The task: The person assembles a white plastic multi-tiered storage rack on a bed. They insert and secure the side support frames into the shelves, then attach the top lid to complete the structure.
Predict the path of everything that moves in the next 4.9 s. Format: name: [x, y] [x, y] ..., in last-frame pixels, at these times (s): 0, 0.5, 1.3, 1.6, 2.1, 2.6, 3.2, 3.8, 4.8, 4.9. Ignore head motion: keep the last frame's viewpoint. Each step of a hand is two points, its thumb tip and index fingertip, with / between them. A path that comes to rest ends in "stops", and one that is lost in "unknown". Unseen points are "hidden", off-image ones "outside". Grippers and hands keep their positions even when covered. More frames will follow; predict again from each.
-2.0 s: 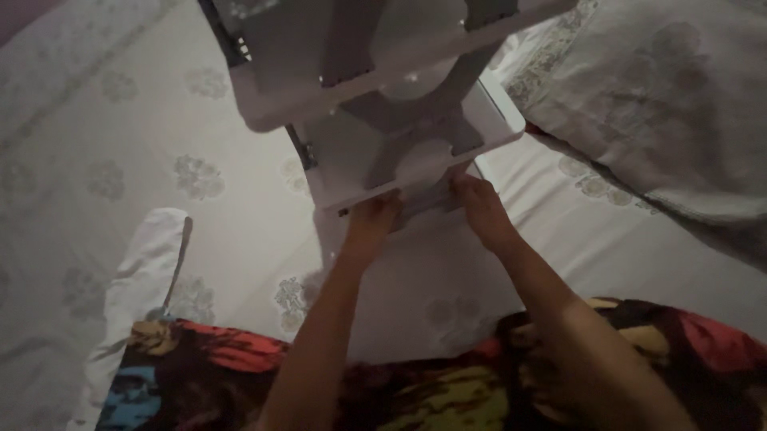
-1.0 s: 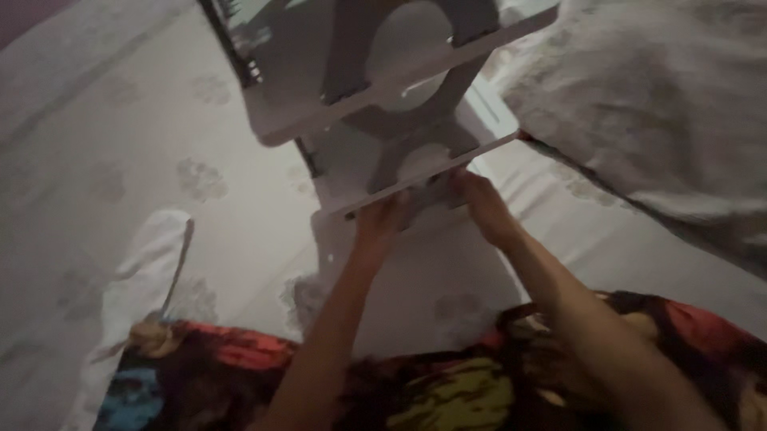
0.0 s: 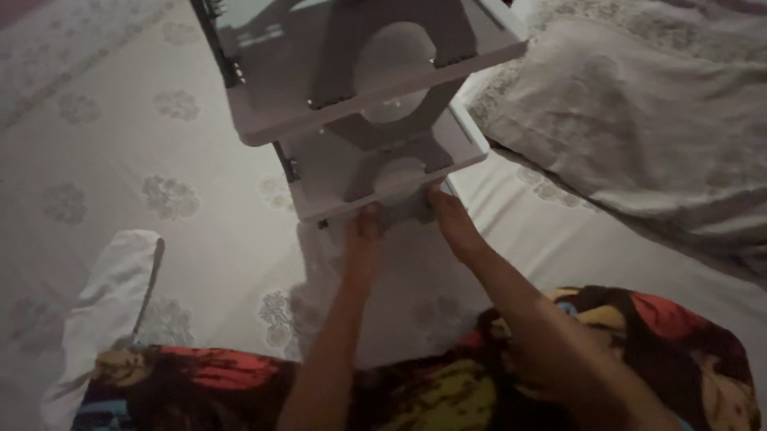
white plastic multi-tier rack with grey supports: [372, 102] [363, 107] [365, 103] [358, 95] [360, 99] [372, 105] [349, 117] [334, 126] [329, 160] [332, 153]
left hand: [368, 213]/[378, 212] [361, 215]/[373, 228] [361, 213]/[373, 231] [357, 209]/[376, 219] [358, 210]/[373, 231] [376, 216]/[375, 207] [329, 202]/[317, 195] [295, 164]/[299, 157] [366, 210]/[351, 195] [406, 217]/[392, 200]
right hand: [437, 187]/[413, 198] [437, 186]/[417, 201] [437, 184]/[417, 202] [436, 178]/[416, 189] [438, 180]/[418, 193] [433, 223]/[431, 202] [392, 263]/[395, 255] [389, 253]/[384, 243] [430, 272]/[445, 261] [443, 257]/[441, 255]

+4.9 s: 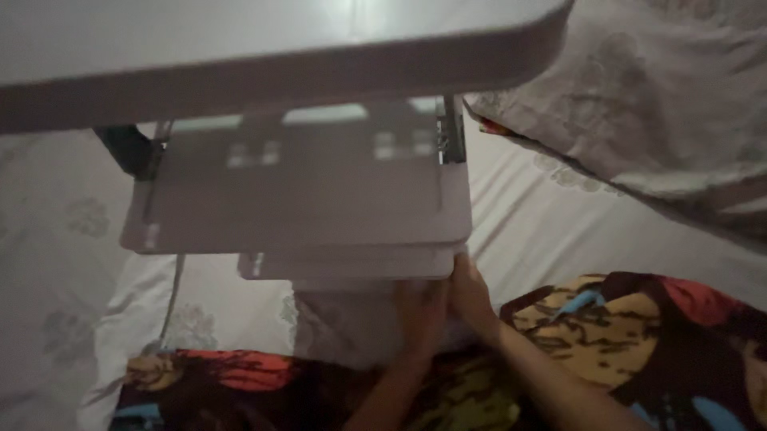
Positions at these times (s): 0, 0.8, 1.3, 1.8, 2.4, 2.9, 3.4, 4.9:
white plastic multi-tier rack with grey supports: [324, 168] [300, 164] [295, 164] [293, 164] [338, 175] [317, 144] [303, 132] [333, 121]
left hand: [403, 236]/[389, 216] [441, 218]/[430, 206] [437, 217]/[426, 206] [443, 223]/[435, 215] [412, 272]/[410, 267] [338, 285]/[340, 270] [480, 258]/[450, 225] [390, 189]/[393, 187]
right hand: [449, 265]/[448, 260] [446, 148]/[424, 178] [441, 154]/[423, 176] [442, 156]/[417, 185] [450, 243]/[444, 233] [379, 268]/[379, 258] [442, 219]/[459, 183] [446, 208]/[436, 172]

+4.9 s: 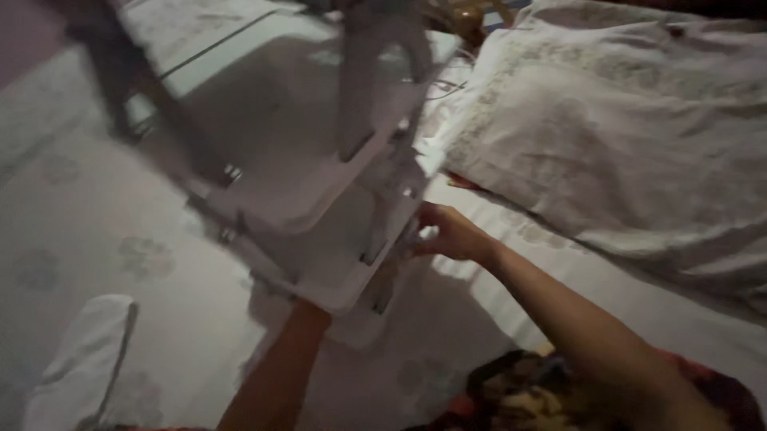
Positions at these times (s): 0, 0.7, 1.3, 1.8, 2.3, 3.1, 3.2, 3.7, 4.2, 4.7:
white plastic multi-tier rack with grey supports: [306, 162] [316, 184] [317, 186] [310, 171] [288, 202] [219, 216] [241, 225] [234, 210] [227, 222] [228, 234]
left hand: [358, 229]/[363, 228] [332, 296]/[339, 286] [332, 292]/[341, 304] [320, 327]/[320, 324] [268, 246]/[299, 266] [96, 144]/[130, 142] [104, 135]/[129, 138] [175, 140]/[208, 181] [59, 143]/[154, 165] outside/[100, 127]
right hand: [413, 250]/[405, 215] [379, 278]/[373, 279] [381, 275]/[376, 288] [399, 280]/[397, 271] [361, 212]/[351, 227] [275, 66]/[273, 99] [255, 67]/[250, 105] [269, 108]/[258, 127] [275, 94]/[253, 126] [307, 12]/[278, 59]

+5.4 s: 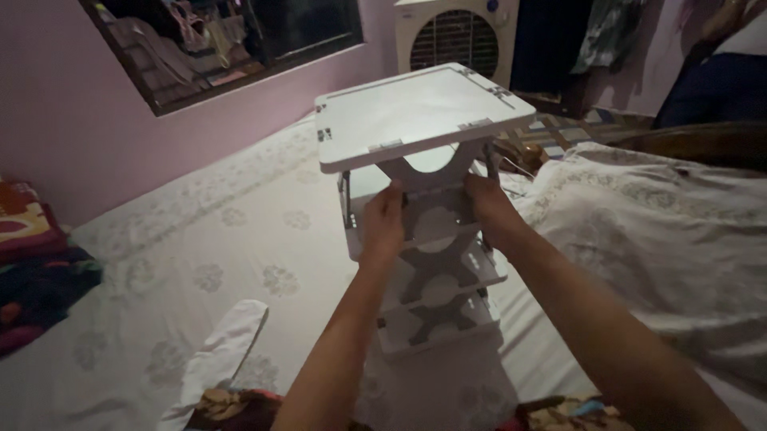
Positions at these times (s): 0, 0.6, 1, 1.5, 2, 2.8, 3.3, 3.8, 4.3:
left hand: [396, 184]/[401, 202] [381, 215]/[364, 200] [367, 225]/[332, 236] [306, 206]/[315, 212] [402, 243]/[371, 218] [400, 190]/[403, 189] [395, 182]/[407, 205] [401, 191]/[405, 195] [409, 239]/[392, 214]
right hand: [464, 176]/[449, 187] [476, 186]/[468, 191] [487, 225]/[477, 213] [375, 270]/[373, 256] [498, 170]/[487, 158] [465, 183]/[446, 188] [465, 180]/[449, 185] [465, 191]/[444, 194] [497, 212]/[489, 200]

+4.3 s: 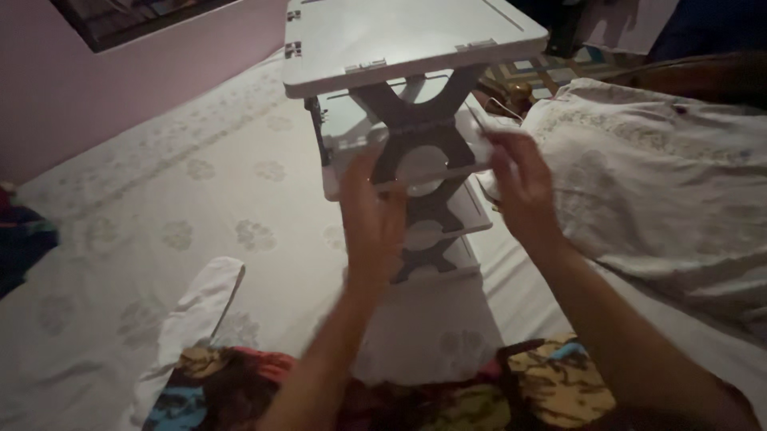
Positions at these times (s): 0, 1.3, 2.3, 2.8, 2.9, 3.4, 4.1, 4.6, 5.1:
white plastic multi-tier rack with grey supports: [410, 150] [414, 156] [410, 171] [420, 177] [423, 179] [409, 168] [401, 172] [408, 173] [421, 167]
left hand: [399, 189]/[376, 160] [403, 214]/[406, 217] [392, 207]/[400, 213] [402, 266]/[407, 271] [402, 260]/[411, 274] [400, 250]/[408, 269] [349, 249]/[352, 250] [348, 212]/[346, 215] [397, 256]/[379, 261]
right hand: [499, 155]/[489, 141] [449, 203]/[439, 207] [466, 190]/[450, 193] [464, 254]/[449, 256] [458, 251]/[442, 260] [452, 238]/[443, 259] [495, 189]/[486, 199] [463, 262]/[452, 272] [476, 228]/[481, 221]

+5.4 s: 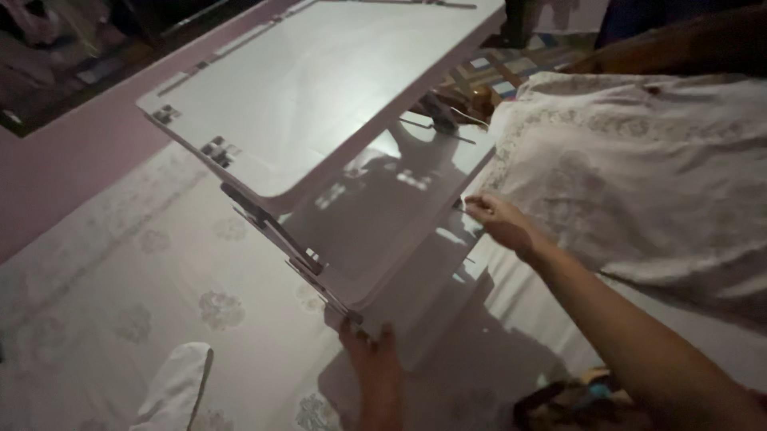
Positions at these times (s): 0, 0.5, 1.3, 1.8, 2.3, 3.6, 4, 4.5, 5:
white plastic multi-tier rack with grey supports: [366, 210] [374, 220] [359, 233] [405, 219] [382, 221] [390, 201] [392, 190] [368, 224] [361, 233]
left hand: [387, 327]/[352, 312] [307, 290]/[301, 264] [453, 243]/[451, 248] [398, 283]/[397, 286] [358, 280]/[371, 285] [387, 318]/[405, 338] [388, 352]/[391, 341] [296, 177]/[314, 188] [272, 181]/[296, 187]
right hand: [473, 211]/[473, 196] [458, 306]/[480, 287] [467, 193]/[448, 212] [462, 258]/[453, 278] [431, 260]/[423, 259] [451, 290]/[449, 305] [473, 294]/[456, 285] [391, 136]/[380, 166] [396, 145]/[386, 163]

